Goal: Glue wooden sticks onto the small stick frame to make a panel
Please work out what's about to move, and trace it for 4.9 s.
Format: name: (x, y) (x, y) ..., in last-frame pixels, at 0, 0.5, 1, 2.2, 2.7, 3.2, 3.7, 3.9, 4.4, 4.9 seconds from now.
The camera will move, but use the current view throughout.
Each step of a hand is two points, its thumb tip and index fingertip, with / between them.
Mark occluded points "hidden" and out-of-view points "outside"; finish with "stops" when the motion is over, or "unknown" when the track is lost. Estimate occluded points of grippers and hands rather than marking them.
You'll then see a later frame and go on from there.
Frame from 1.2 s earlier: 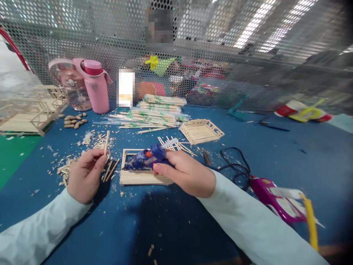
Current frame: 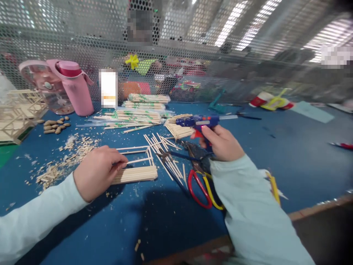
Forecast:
blue hot glue gun: (202, 123) (203, 124) (200, 125) (186, 136) (182, 136) (182, 136) (182, 136) (186, 135) (175, 135) (176, 135)
left hand: (126, 161)/(129, 166) (129, 164)/(130, 170) (128, 160)/(132, 161) (106, 169)/(101, 163) (108, 168)/(108, 166) (108, 168)/(109, 169) (99, 162)/(97, 161) (104, 165)/(101, 162) (103, 177)/(104, 161) (122, 182)/(138, 168)
right hand: (200, 125)/(196, 132) (200, 127)/(197, 133) (199, 129)/(197, 135) (192, 141)/(192, 125) (130, 179)/(122, 169) (131, 175)/(126, 169) (191, 138)/(191, 124) (194, 144)/(191, 137) (181, 142)/(176, 134) (152, 176)/(149, 159)

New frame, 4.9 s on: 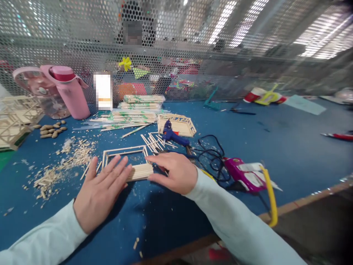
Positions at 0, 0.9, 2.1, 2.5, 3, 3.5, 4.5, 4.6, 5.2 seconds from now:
thin wooden stick: hidden hidden hidden hidden hidden hidden (158, 155) (158, 153) (124, 159)
blue-handled cutting pliers: (165, 155) (165, 155) (165, 155) (165, 155) (163, 154) (163, 136) hidden hidden hidden
left hand: (118, 182)/(133, 168) (109, 195)/(101, 168) (104, 181)/(93, 153) (96, 160)/(91, 144) (98, 171)/(96, 155) (101, 169)/(99, 154) (100, 165)/(97, 155) (99, 164)/(96, 154) (100, 160)/(102, 160)
right hand: (147, 175)/(144, 158) (148, 184)/(152, 157) (167, 169)/(164, 166) (157, 161)/(160, 161) (169, 167)/(164, 162) (181, 141)/(175, 135) (156, 157)/(158, 161) (161, 157)/(162, 161) (150, 156)/(142, 159)

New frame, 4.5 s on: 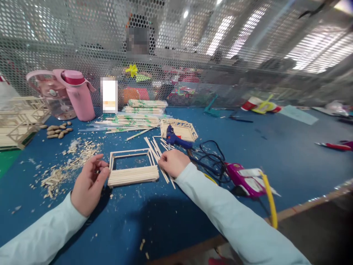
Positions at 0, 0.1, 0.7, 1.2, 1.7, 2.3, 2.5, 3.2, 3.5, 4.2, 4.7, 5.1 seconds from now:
thin wooden stick: (162, 158) (161, 157) (131, 161) (132, 167) (134, 167) (134, 167) (134, 167) (136, 161) (150, 162) (151, 163) (158, 164) (166, 168)
blue-handled cutting pliers: hidden hidden hidden hidden hidden hidden hidden hidden hidden hidden (189, 159) (187, 127)
left hand: (108, 167)/(104, 156) (106, 166)/(103, 155) (108, 162)/(108, 162) (105, 169)/(108, 167) (110, 175)/(109, 170) (110, 178)/(110, 170) (110, 184)/(111, 171) (112, 180)/(106, 158) (150, 166)/(149, 161) (150, 164)/(150, 168) (155, 165)/(156, 168) (163, 172)/(162, 184)
right hand: (160, 161)/(161, 165) (165, 160)/(166, 165) (156, 159)/(148, 161) (158, 161)/(148, 164) (162, 162)/(158, 166) unknown

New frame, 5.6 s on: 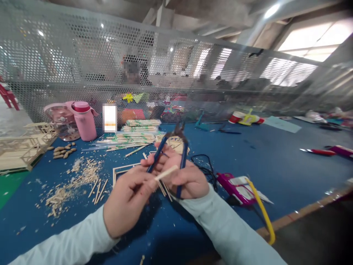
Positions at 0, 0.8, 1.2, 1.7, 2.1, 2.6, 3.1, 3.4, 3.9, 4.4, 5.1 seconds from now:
thin wooden stick: (158, 178) (140, 161) (139, 163) (142, 187) (140, 194) (138, 201) (136, 173) (134, 178) (135, 179) (139, 177) (138, 179)
blue-handled cutting pliers: (175, 145) (153, 166) (148, 170) (166, 162) (172, 172) stops
left hand: (154, 176)/(157, 185) (140, 164)/(140, 177) (143, 167)/(142, 178) (147, 176)/(143, 193) (132, 189)/(146, 173) (146, 203)/(153, 178) (108, 166)/(107, 160) (113, 173)/(108, 171) (117, 176)/(112, 173) (129, 187)/(136, 178) (133, 194)/(143, 184)
right hand: (178, 181)/(161, 143) (158, 178)/(148, 160) (156, 181)/(145, 164) (167, 178)/(155, 168) (168, 180)/(176, 166) (182, 205)/(172, 190) (157, 171)/(153, 172) (152, 172)/(149, 176) (153, 173)/(148, 177) (153, 174)/(147, 177) (154, 180)/(149, 178)

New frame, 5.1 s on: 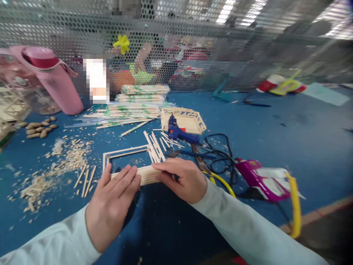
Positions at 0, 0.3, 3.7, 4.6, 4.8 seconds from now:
blue hot glue gun: (176, 131) (176, 131) (137, 154) (123, 157) (123, 158)
thin wooden stick: (135, 170) (134, 170) (80, 176) (83, 172) (85, 172)
left hand: (128, 190)/(142, 178) (123, 191)/(141, 176) (80, 183)/(87, 176) (81, 181)/(89, 171) (82, 182)/(90, 173)
right hand: (157, 174)/(151, 168) (158, 172)/(151, 167) (149, 159)/(138, 157) (133, 160)/(121, 159) (135, 161)/(123, 159)

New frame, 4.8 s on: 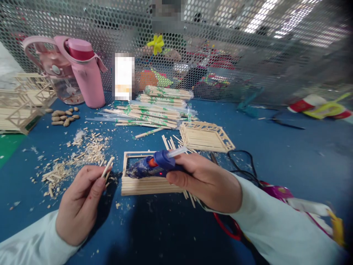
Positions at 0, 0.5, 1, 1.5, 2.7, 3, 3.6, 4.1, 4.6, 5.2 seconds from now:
blue hot glue gun: (154, 165) (232, 143) (216, 145) (214, 144) (211, 143) stops
thin wooden stick: (107, 169) (148, 172) (157, 175) (157, 175) (151, 175) stops
left hand: (104, 179)/(112, 171) (137, 178)/(145, 172) (152, 173)/(153, 182) (152, 172)/(156, 179) (118, 190)/(114, 175) (119, 191)/(119, 176) (119, 194)/(123, 178) (119, 193)/(122, 177) (120, 190)/(121, 177) (120, 190)/(119, 172)
right hand: (168, 171)/(151, 165) (232, 151)/(226, 149) (218, 151)/(212, 139) (217, 150)/(212, 138) (192, 178)/(191, 161) (178, 187)/(182, 168) (176, 188)/(181, 175) (178, 189)/(180, 176) (179, 187)/(176, 175) (174, 187)/(180, 172)

